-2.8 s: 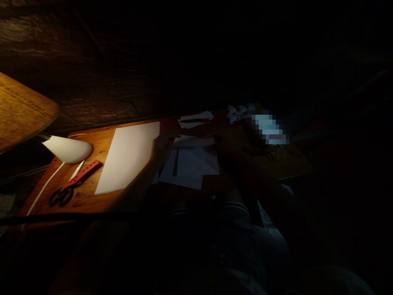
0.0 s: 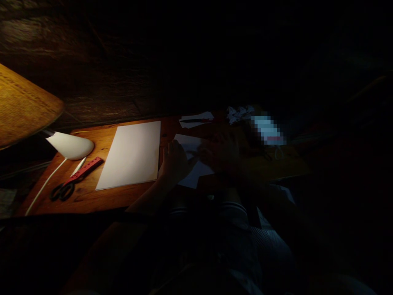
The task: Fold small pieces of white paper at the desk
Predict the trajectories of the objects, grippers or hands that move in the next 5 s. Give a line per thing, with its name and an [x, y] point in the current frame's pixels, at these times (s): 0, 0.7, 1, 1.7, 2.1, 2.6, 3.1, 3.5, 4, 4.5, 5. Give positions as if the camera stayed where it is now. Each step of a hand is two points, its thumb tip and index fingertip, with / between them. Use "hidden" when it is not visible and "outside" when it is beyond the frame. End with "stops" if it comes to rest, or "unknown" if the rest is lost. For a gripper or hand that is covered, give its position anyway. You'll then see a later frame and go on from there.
creased white paper square: [198, 160] [200, 164] [200, 164] [197, 161] [198, 161] [194, 159] [196, 155] [195, 149] stops
flat white paper sheet: [187, 178] [187, 178] [187, 178] [187, 178] [187, 178] [175, 157] [170, 150] [169, 150] [170, 150] [174, 164] [175, 171]
knife with dark blade and red handle: [198, 120] [198, 120] [198, 120] [198, 120] [198, 120] [198, 120] [198, 120] [197, 119] [203, 116] [207, 147] [210, 172]
left hand: [198, 156]/[185, 145] [195, 157]/[196, 144] [195, 157]/[196, 144] [193, 154]/[188, 146] [195, 154]/[183, 144] [179, 153]/[190, 145] [195, 160]/[198, 146] [188, 159]/[203, 148] [188, 156]/[197, 145] [188, 152]/[195, 144] [187, 150]/[197, 143]
right hand: [200, 149]/[207, 144] [203, 151]/[199, 144] [202, 150]/[198, 143] [205, 148]/[204, 142] [204, 150]/[209, 145] [204, 151]/[205, 144] [213, 117]/[215, 112] [213, 121]/[214, 118] [226, 123]/[227, 120] [237, 156]/[233, 155] [231, 183]/[225, 173]

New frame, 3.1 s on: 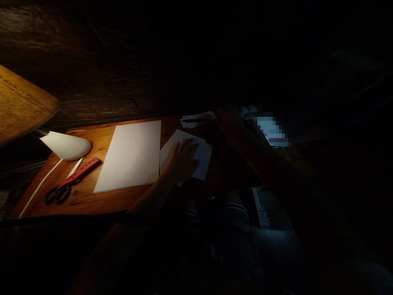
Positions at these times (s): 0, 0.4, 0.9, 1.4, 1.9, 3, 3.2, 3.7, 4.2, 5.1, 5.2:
creased white paper square: [196, 156] [196, 150] [196, 148] stops
flat white paper sheet: [171, 151] [170, 151] [170, 151] [175, 166] [177, 174] stops
knife with dark blade and red handle: [200, 120] [201, 120] [207, 116] [209, 142] [212, 173] [211, 173] [211, 172] [210, 170] [209, 168] [212, 166] [212, 166]
left hand: [196, 161]/[198, 146] [188, 160]/[204, 149] [188, 157]/[197, 146] [188, 153]/[196, 144] [187, 150]/[198, 143] [190, 150]/[198, 142] [189, 151]/[198, 142] [196, 153]/[200, 144] [196, 152]/[200, 145] [196, 148]/[200, 145] [196, 148]/[199, 145]
right hand: [214, 117]/[216, 112] [214, 121]/[215, 118] [227, 123]/[228, 120] [239, 157]/[235, 156] [233, 185]/[226, 174] [232, 183]/[226, 173] [233, 184]/[227, 172] [233, 184]/[226, 174] [234, 182]/[227, 172] [243, 181]/[236, 173] [242, 181]/[236, 173]

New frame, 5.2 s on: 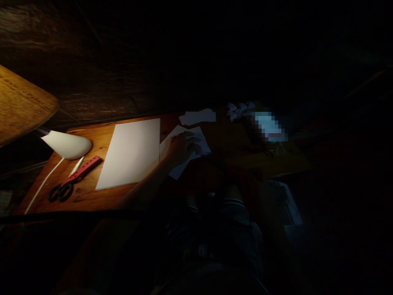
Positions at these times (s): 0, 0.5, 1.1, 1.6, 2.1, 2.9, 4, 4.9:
knife with dark blade and red handle: [212, 162] [212, 162] hidden hidden hidden hidden [215, 139] [214, 133]
right hand: [242, 176]/[236, 169] [232, 173]/[226, 166] [220, 166]/[217, 161] [232, 163]/[229, 160] [226, 161]/[223, 158] [231, 152]/[228, 149] [224, 144]/[222, 141] [225, 141]/[224, 139]

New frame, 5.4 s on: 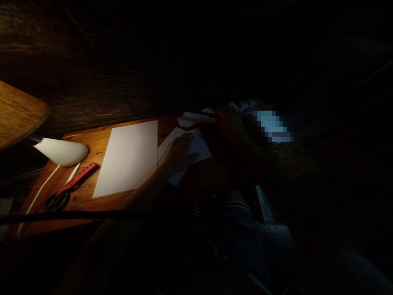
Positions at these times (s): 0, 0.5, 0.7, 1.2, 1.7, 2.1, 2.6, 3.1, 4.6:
creased white paper square: [196, 147] [196, 147] [192, 149] [192, 149] [192, 149] [192, 149] [192, 149] [192, 149] [189, 133]
knife with dark blade and red handle: [203, 114] [213, 111] [214, 107] [216, 96] [213, 96] [217, 107] [205, 120] [198, 116] hidden
pile of white paper strips: [194, 120] [194, 120] [194, 120] [204, 113] [204, 113] [206, 112] [203, 113] [196, 110] [196, 110]
left hand: [197, 154]/[195, 138] [196, 149]/[195, 145] [191, 132]/[190, 128] [203, 116]/[194, 117] [200, 122]/[202, 118] [201, 123]/[198, 116] [193, 127]/[191, 118] [187, 147]/[181, 132] [177, 132]/[166, 131]
right hand: [214, 117]/[212, 113] [217, 112]/[213, 110] [221, 105]/[218, 104] [225, 100]/[222, 99] [219, 105]/[219, 102] [219, 105]/[217, 105] [217, 110]/[212, 109] [212, 112]/[208, 109] [204, 108]/[209, 119]

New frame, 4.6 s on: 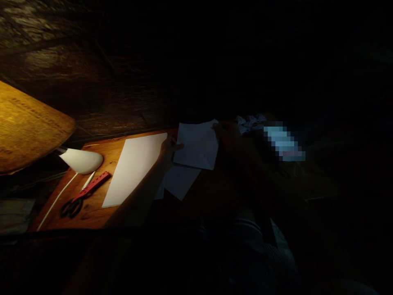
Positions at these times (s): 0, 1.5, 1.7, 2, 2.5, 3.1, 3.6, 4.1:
creased white paper square: [196, 146] [202, 158] [201, 150] [200, 141] [194, 134] [194, 143] [193, 140] [192, 137]
right hand: [212, 124]/[216, 134] [205, 125]/[218, 136] [211, 120]/[221, 133] [218, 118]/[223, 130] [206, 130]/[213, 135] [214, 135]/[208, 136] [215, 122]/[209, 124] [202, 139]/[206, 139]

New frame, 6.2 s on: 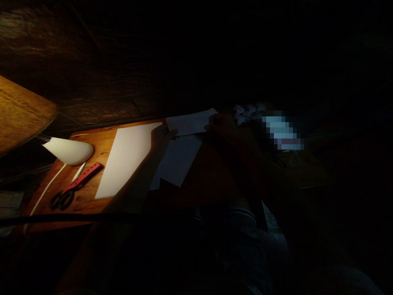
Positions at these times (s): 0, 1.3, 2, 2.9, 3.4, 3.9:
creased white paper square: [188, 125] [194, 141] stops
left hand: [178, 130]/[174, 130] [193, 146]/[197, 132] [195, 148]/[200, 136] [195, 148]/[200, 136] [194, 148]/[202, 136] [196, 149]/[205, 150]
right hand: [205, 128]/[209, 125] [205, 137]/[200, 132] [205, 141]/[203, 136] stops

